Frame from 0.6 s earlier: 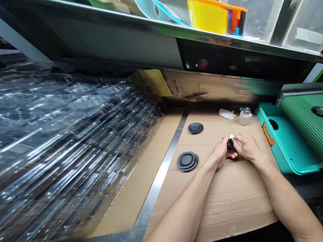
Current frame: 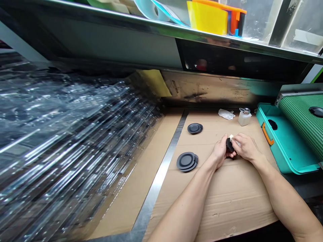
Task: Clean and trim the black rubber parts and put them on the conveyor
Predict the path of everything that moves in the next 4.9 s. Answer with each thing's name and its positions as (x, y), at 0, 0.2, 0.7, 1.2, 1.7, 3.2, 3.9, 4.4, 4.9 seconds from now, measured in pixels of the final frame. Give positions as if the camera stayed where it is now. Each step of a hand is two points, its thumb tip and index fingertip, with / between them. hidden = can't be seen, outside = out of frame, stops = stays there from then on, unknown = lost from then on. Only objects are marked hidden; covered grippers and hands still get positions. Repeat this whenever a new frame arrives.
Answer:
black round rubber part: (230, 145) (231, 148) (231, 148) (229, 146) (230, 146) (221, 139) stops
beige round wiping pad: hidden hidden hidden hidden hidden (227, 137) (231, 143) (223, 145) (231, 136)
small white cloth: (231, 137) (232, 137) (232, 137) (231, 137) (231, 136) (256, 145) stops
left hand: (229, 135)/(235, 144) (230, 135)/(235, 148) (232, 136)/(236, 149) (229, 135)/(235, 146) (229, 136)/(235, 147) (218, 133)/(225, 129) stops
right hand: (234, 141)/(232, 143) (234, 141)/(235, 146) (234, 141)/(233, 146) (232, 140)/(231, 144) (232, 140)/(231, 144) (225, 146)/(223, 139) (229, 148)/(228, 147) (228, 150)/(225, 150) (228, 145)/(227, 141)

